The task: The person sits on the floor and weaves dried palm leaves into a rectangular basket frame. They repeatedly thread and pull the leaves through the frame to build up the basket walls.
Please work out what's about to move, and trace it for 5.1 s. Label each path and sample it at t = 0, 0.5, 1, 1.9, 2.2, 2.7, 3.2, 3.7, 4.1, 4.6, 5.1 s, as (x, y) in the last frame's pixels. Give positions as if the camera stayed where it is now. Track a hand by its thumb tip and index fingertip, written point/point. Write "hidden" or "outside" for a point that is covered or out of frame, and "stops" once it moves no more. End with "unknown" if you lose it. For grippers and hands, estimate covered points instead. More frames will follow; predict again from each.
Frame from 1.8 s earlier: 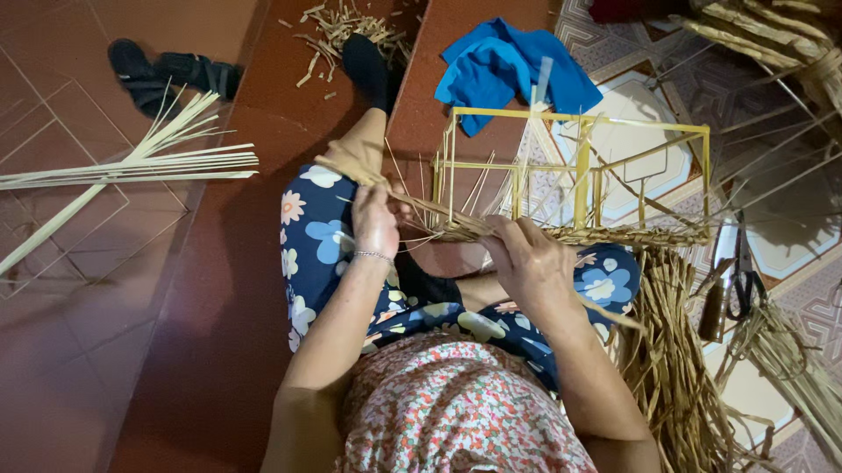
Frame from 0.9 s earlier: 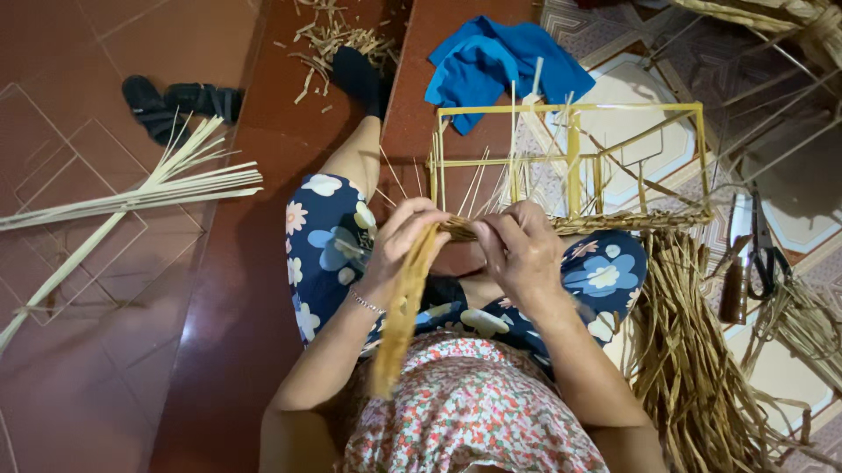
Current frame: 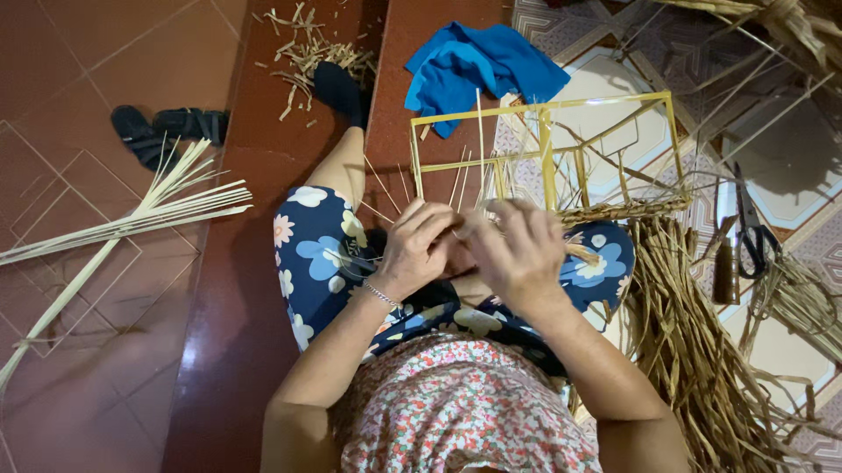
yellow rectangular basket frame with partly woven wall: (546, 164) (568, 151) (566, 149) (583, 172) (592, 172) (591, 158) (602, 154) (611, 154) (614, 145) (620, 138) (629, 131)
long dried brown palm leaf strip: hidden hidden hidden hidden hidden hidden hidden hidden hidden (727, 277) (681, 247)
left hand: (458, 232)/(457, 216) (467, 205)/(461, 204) (465, 188)/(455, 190) (494, 230)/(506, 214) (517, 257)/(520, 235) (510, 224)/(510, 216) (530, 200)/(528, 194) (531, 202)/(529, 191) (530, 200)/(527, 191) (537, 198)/(541, 186) (538, 198)/(541, 192)
right hand: (472, 238)/(474, 211) (514, 223)/(513, 209) (500, 231)/(520, 236) (548, 269)/(551, 245) (571, 256)/(565, 237) (543, 227)/(564, 213) (570, 228)/(580, 230) (724, 246)/(730, 246) (738, 243)/(741, 246) (713, 249)/(727, 249) (641, 233)/(652, 226)

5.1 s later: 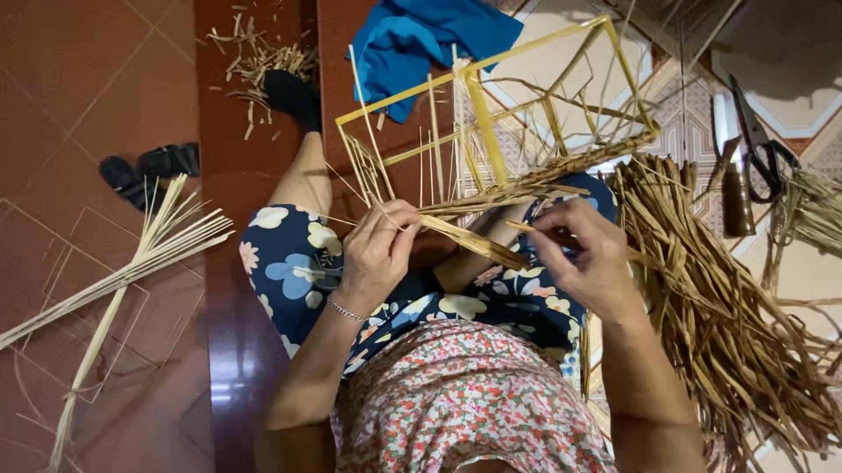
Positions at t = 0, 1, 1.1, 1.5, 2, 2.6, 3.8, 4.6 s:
yellow rectangular basket frame with partly woven wall: (489, 131) (488, 123) (485, 122) (479, 115) (478, 110) (480, 109) (487, 102) (487, 102)
long dried brown palm leaf strip: (579, 244) (621, 256) (624, 267) (567, 229) (545, 181) (542, 176) (511, 234) (576, 194)
left hand: (415, 223)/(411, 219) (411, 219)/(405, 212) (411, 219)/(407, 211) (407, 221)/(406, 216) (412, 217)/(407, 213) (421, 190)/(430, 166) (437, 197)/(427, 187) (450, 175)/(430, 167)
right hand: (536, 236)/(544, 226) (607, 235)/(600, 223) (635, 228)/(627, 204) (464, 225)/(469, 211) (431, 203)/(426, 191) (476, 235)/(479, 213) (469, 183)/(499, 180) (491, 201)/(489, 187)

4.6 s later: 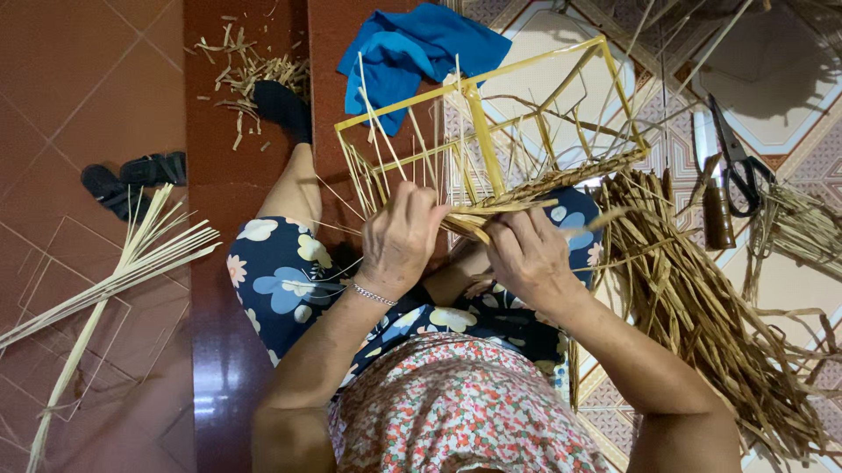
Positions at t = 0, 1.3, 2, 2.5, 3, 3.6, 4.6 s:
long dried brown palm leaf strip: (572, 233) (533, 265) hidden hidden hidden hidden hidden
left hand: (449, 209)/(429, 202) (453, 227)/(468, 196) (451, 192)/(443, 187) (451, 194)/(427, 145) (471, 211)/(475, 185) (455, 200)/(436, 178) (461, 227)/(464, 215)
right hand: (490, 236)/(488, 224) (500, 211)/(511, 210) (484, 238)/(498, 232) (482, 214)/(491, 205) (482, 218)/(487, 190) (486, 199)/(483, 186) (460, 170)/(482, 158)

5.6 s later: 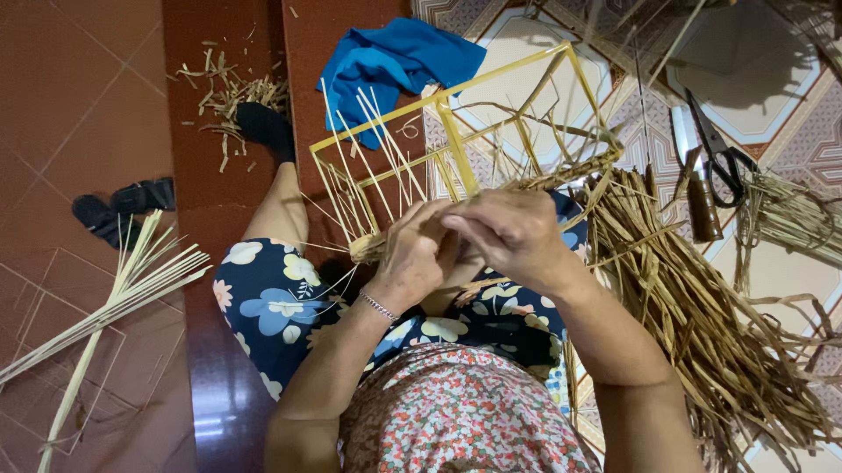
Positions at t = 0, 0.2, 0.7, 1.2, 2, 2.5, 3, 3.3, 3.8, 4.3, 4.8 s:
yellow rectangular basket frame with partly woven wall: (459, 152) (458, 153) (460, 149) (459, 152) (461, 155) (457, 163) (466, 167) (469, 169) (470, 163) (467, 155) (466, 152)
thin dried palm leaf strip: hidden hidden hidden hidden (490, 251) (510, 330) (557, 275) (582, 247) hidden hidden hidden
left hand: (463, 238)/(456, 217) (446, 220)/(453, 211) (436, 217)/(441, 207) (449, 201)/(441, 198) (455, 199)/(444, 172) (446, 209)/(448, 202) (441, 212)/(444, 205) (444, 214)/(444, 208) (444, 216)/(446, 211) (435, 205)/(436, 196) (432, 203)/(431, 192)
right hand: (445, 219)/(448, 217) (461, 209)/(458, 181) (465, 213)/(476, 205) (481, 220)/(501, 218) (514, 269)/(518, 254) (554, 374)/(538, 398) (594, 292)/(593, 267) (627, 282)/(628, 279) (607, 282)/(616, 277) (611, 185)/(623, 184) (650, 185)/(656, 186)

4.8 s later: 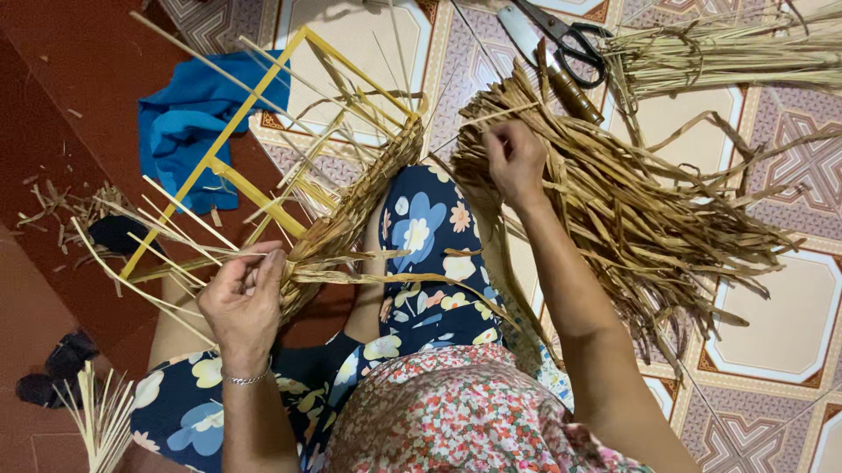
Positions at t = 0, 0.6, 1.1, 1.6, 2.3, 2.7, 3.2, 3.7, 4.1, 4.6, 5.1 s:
yellow rectangular basket frame with partly woven wall: (276, 191) (277, 188) (266, 187) (249, 209) (241, 201) (221, 202) (238, 200) stops
dried tan palm leaf strip: (497, 142) (470, 195) (473, 219) (404, 287) (374, 231) (384, 207) (389, 204) (375, 202) (377, 201) (362, 211) (180, 183)
left hand: (277, 254)/(272, 244) (276, 255)/(269, 244) (273, 288)/(220, 282) (335, 309)/(324, 301) (301, 264)/(281, 248) (297, 272)/(289, 269) (299, 236)/(288, 238) (302, 229)/(289, 223) (308, 239)/(305, 220) (293, 237)/(296, 221) (283, 219)/(254, 218)
right hand: (480, 119)/(487, 117) (444, 156)/(438, 151) (446, 221)/(441, 213) (365, 293)/(354, 283) (371, 227)/(360, 221) (301, 250)/(291, 240) (302, 245)/(304, 231) (351, 276)/(334, 239) (357, 249)/(337, 238) (377, 228)/(350, 191) (19, 175)/outside

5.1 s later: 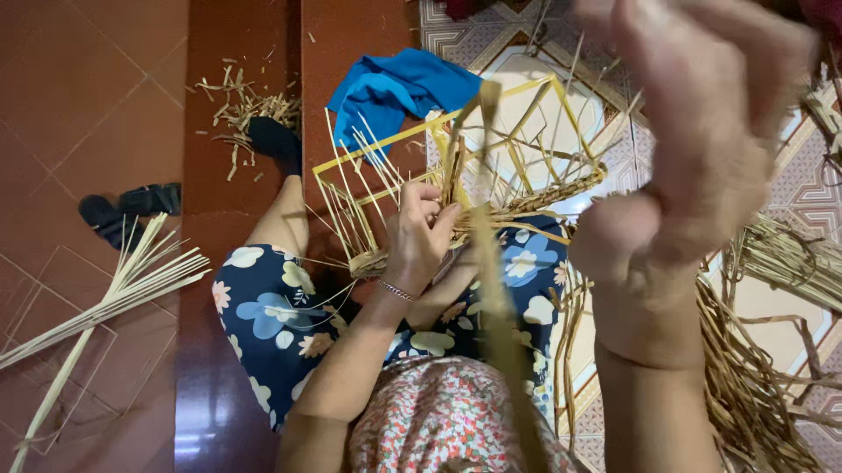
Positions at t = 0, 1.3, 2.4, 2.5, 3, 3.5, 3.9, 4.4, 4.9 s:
yellow rectangular basket frame with partly woven wall: (454, 173) (450, 176) (449, 174) (447, 175) (365, 201) (352, 201) (353, 203) (350, 202) (342, 204)
dried tan palm leaf strip: (487, 145) (417, 128) (426, 133) (427, 133) (371, 187) (393, 209) (538, 255) hidden hidden
left hand: (456, 207)/(434, 194) (468, 239)/(452, 205) (349, 240)/(354, 242) (336, 228)/(349, 236) (240, 219)/(252, 243) (350, 270)/(361, 239) (362, 263)/(365, 236) (361, 260)/(372, 244) (368, 252)/(371, 245)
right hand: (716, 122)/(694, 57) (459, 179)/(465, 190) (520, 213)/(530, 210) (515, 213)/(525, 207) (434, 267)/(435, 265) (472, 274)/(458, 275) (569, 300)/(565, 303) (427, 322)/(442, 301) (413, 270)/(411, 253)

